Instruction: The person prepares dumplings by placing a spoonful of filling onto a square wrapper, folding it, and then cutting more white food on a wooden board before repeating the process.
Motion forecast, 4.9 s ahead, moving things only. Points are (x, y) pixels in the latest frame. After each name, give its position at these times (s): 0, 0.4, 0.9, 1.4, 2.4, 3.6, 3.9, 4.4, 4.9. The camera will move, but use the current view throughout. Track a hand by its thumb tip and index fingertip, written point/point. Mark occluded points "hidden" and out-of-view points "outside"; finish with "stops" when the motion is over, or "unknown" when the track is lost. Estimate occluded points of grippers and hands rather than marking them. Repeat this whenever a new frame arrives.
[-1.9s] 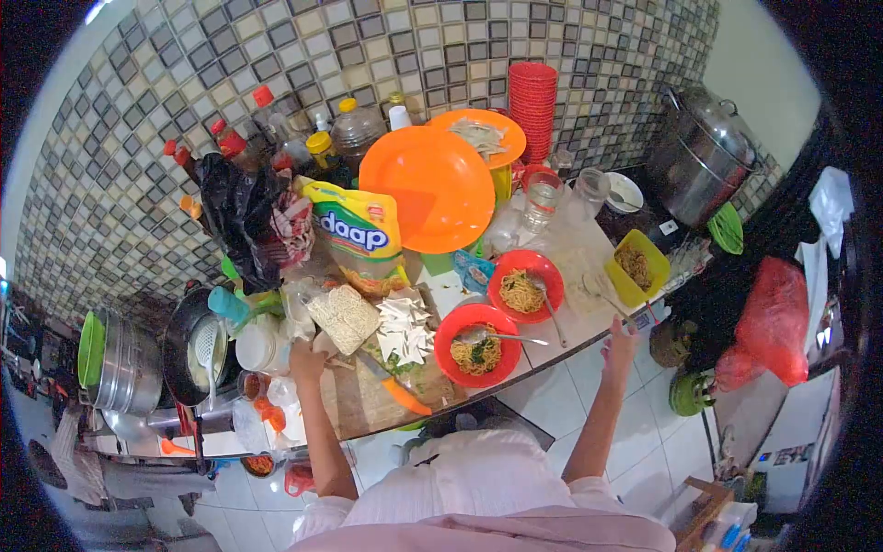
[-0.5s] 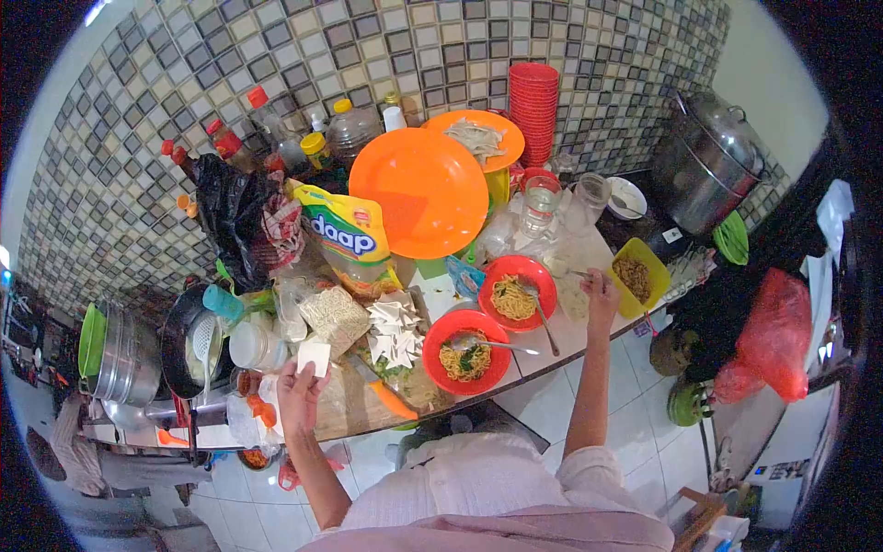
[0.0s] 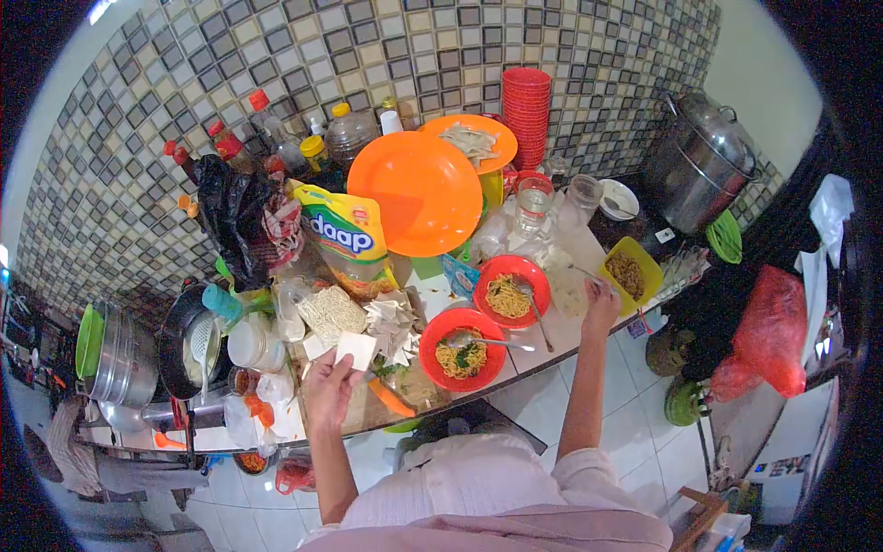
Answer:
square white dumpling wrapper: (355, 351) (444, 322) (458, 314) (443, 324) (433, 338) (402, 370) (387, 374) (363, 381) hidden
small metal spoon: (585, 273) (605, 286) (506, 334) (490, 347) (606, 288) (587, 301) stops
left hand: (347, 358)/(350, 345) (434, 333)/(437, 312) (443, 333)/(446, 307) (434, 341)/(441, 314) (408, 336)/(424, 325) (378, 373)/(395, 361) (392, 388)/(395, 362) (352, 392)/(353, 375) (307, 413)/(309, 396)
right hand: (605, 281)/(598, 276) (620, 285)/(613, 275) (550, 362)/(542, 355) (528, 397)/(519, 393) (636, 309)/(631, 304) (422, 376)/(418, 369) (404, 368)/(404, 355) (370, 381)/(370, 369) (368, 317)/(367, 309)

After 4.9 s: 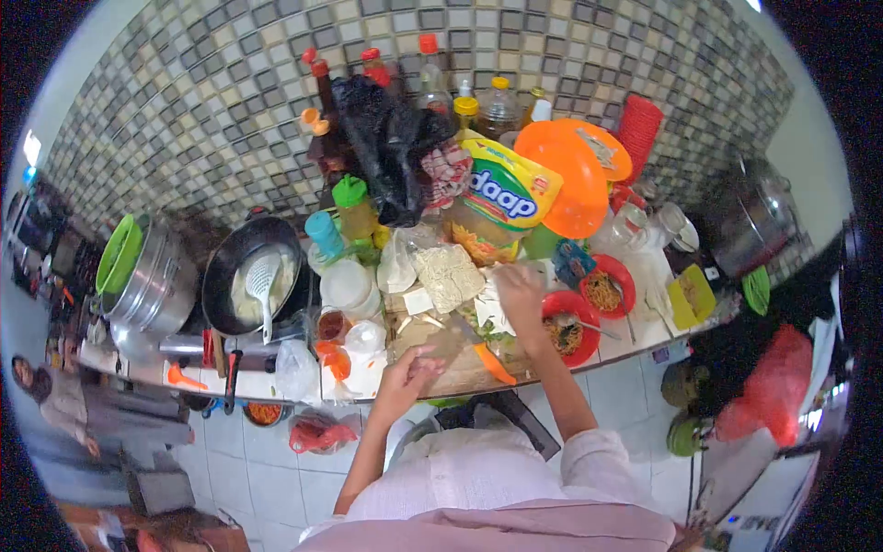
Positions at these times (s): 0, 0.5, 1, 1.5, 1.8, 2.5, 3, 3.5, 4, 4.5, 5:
long metal tablespoon: (626, 309) (626, 309) (626, 309) (633, 308) (629, 310) (631, 307) (635, 309) (641, 281) (633, 292) stops
left hand: (430, 367)/(432, 350) (442, 375)/(440, 383) (517, 357)/(518, 369) (520, 356)/(525, 368) (517, 356)/(521, 370) (517, 357)/(514, 381) (517, 357)/(520, 374) (521, 358)/(524, 368) (513, 369)/(516, 376) (501, 355)/(505, 373) (473, 378)/(480, 391)
right hand: (503, 281)/(504, 273) (633, 324)/(647, 314) (648, 312)/(648, 307) (665, 323)/(660, 318) (656, 323)/(652, 321) (658, 320)/(654, 316) (664, 321)/(662, 318) (659, 303)/(657, 301) (640, 318)/(644, 310) (603, 294)/(602, 287) (484, 269)/(512, 243)

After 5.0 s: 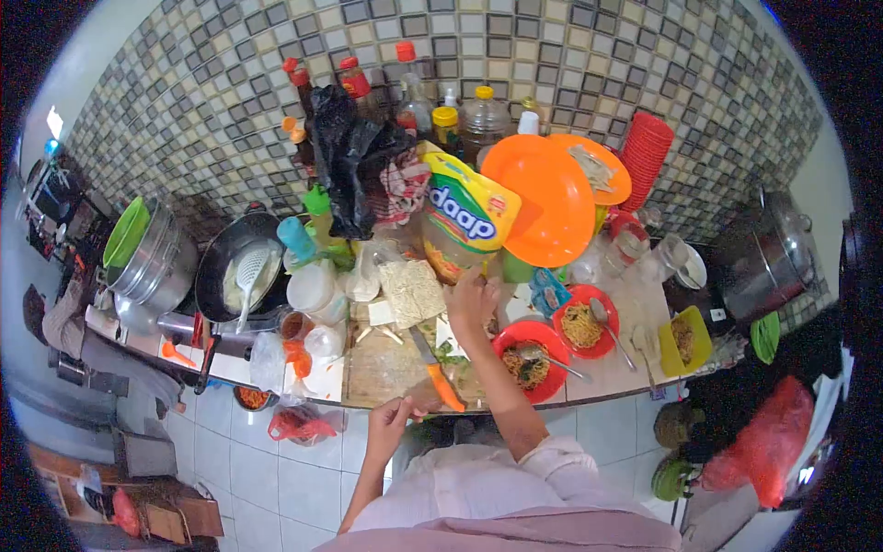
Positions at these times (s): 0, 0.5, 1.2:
square white dumpling wrapper: hidden (460, 284) (457, 316)
left hand: (410, 400)/(418, 413) (407, 384)/(416, 396) (444, 322)/(447, 323)
right hand: (447, 288)/(480, 264) (467, 279)/(475, 272) (468, 316)/(468, 313)

